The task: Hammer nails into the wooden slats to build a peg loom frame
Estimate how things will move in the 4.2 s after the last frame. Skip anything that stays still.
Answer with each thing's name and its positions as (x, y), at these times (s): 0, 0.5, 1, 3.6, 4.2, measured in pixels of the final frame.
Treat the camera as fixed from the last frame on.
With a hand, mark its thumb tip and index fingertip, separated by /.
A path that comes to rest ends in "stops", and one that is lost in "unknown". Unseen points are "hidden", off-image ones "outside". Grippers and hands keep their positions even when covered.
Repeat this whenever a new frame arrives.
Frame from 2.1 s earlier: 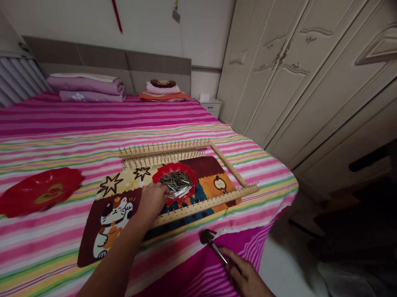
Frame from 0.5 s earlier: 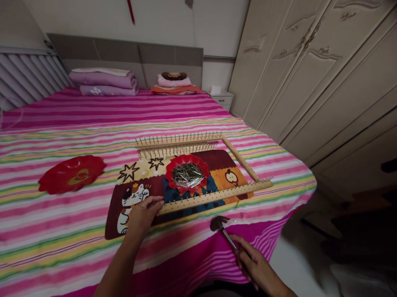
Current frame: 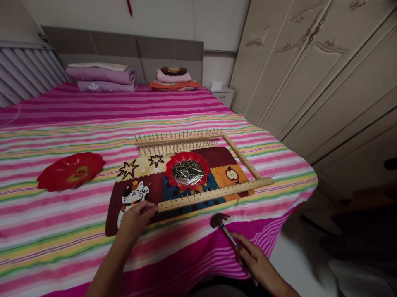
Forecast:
metal nail: (156, 205) (158, 204) (165, 201) hidden hidden
metal nail: hidden hidden hidden (167, 174) (156, 202)
left hand: (158, 208)/(157, 210) (159, 205)/(158, 207) (165, 199)/(164, 201) (170, 176)/(169, 172) (153, 204)/(155, 198)

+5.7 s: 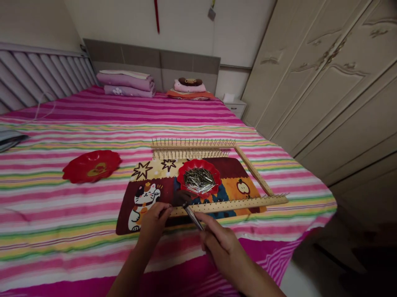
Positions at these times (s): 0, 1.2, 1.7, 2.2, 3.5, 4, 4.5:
claw hammer: (192, 214) hidden (220, 265) (243, 247) (248, 248) stops
long wooden slat with holes and nails: (226, 205) hidden (149, 216) stops
metal nail: hidden hidden hidden hidden (225, 188) (226, 198) (225, 198)

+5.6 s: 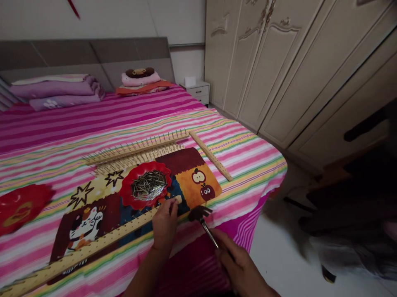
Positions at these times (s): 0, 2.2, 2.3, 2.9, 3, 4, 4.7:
metal nail: hidden hidden hidden (142, 198) (147, 203) (169, 203) (171, 201)
left hand: (175, 202)/(177, 201) (149, 193)/(151, 194) (148, 191)/(149, 193) (134, 205)/(141, 197) (140, 210)/(146, 202) (169, 205)/(169, 203) (170, 205)/(173, 204)

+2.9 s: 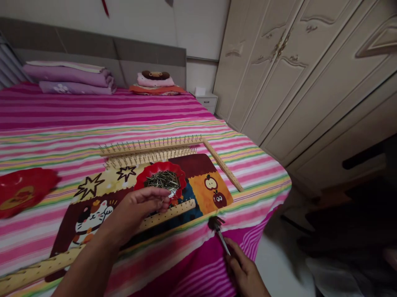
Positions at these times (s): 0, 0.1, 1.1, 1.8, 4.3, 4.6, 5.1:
claw hammer: (221, 237) (222, 238) (221, 238) (222, 237) (216, 241) stops
metal nail: (170, 196) (174, 202) (184, 206) (185, 203) hidden hidden hidden
left hand: (164, 202)/(168, 195) (169, 207)/(172, 200) (185, 207)/(182, 206) (186, 208)/(186, 207) (150, 187)/(151, 191) (148, 186)/(147, 190) (136, 243)/(133, 247)
right hand: (227, 254)/(223, 238) (228, 253)/(223, 238) (228, 255)/(222, 239) (230, 253)/(223, 239) (226, 256)/(218, 247) stops

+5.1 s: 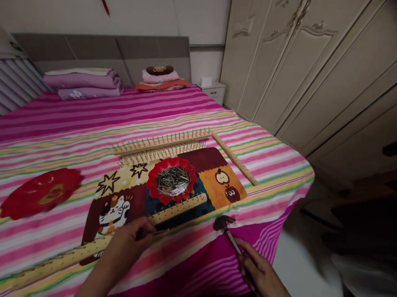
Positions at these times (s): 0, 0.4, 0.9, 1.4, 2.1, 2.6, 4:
claw hammer: (230, 236) (229, 237) (230, 237) (230, 237) (230, 238) (229, 238) (206, 207)
metal nail: (158, 232) (167, 230) (178, 229) (190, 200) stops
left hand: (151, 235)/(149, 238) (152, 266)/(158, 268) (179, 236)/(178, 235) (190, 203)/(189, 200) (193, 200)/(190, 198) (194, 199)/(192, 197) (191, 203)/(195, 201)
right hand: (238, 249)/(232, 237) (238, 253)/(232, 239) (239, 253)/(232, 239) (239, 253)/(231, 240) (239, 255)/(231, 239) (238, 257)/(230, 241) (218, 228)/(206, 207)

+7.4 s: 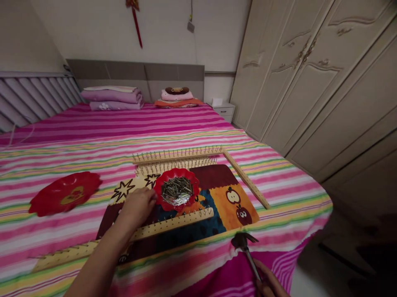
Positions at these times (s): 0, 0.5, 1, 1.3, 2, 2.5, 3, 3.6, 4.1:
claw hammer: hidden hidden hidden (249, 257) (251, 259) (251, 260) (234, 238) (217, 231) hidden
metal nail: hidden hidden (166, 193) (187, 217) (194, 216) (194, 214) (194, 214) (195, 215) hidden
left hand: (153, 200)/(154, 203) (164, 193)/(164, 198) (161, 195)/(165, 196) (183, 222)/(186, 217) (194, 218)/(191, 216) (195, 217)/(193, 215) (196, 217)/(197, 216) (195, 219)/(198, 219) (189, 210)/(190, 209)

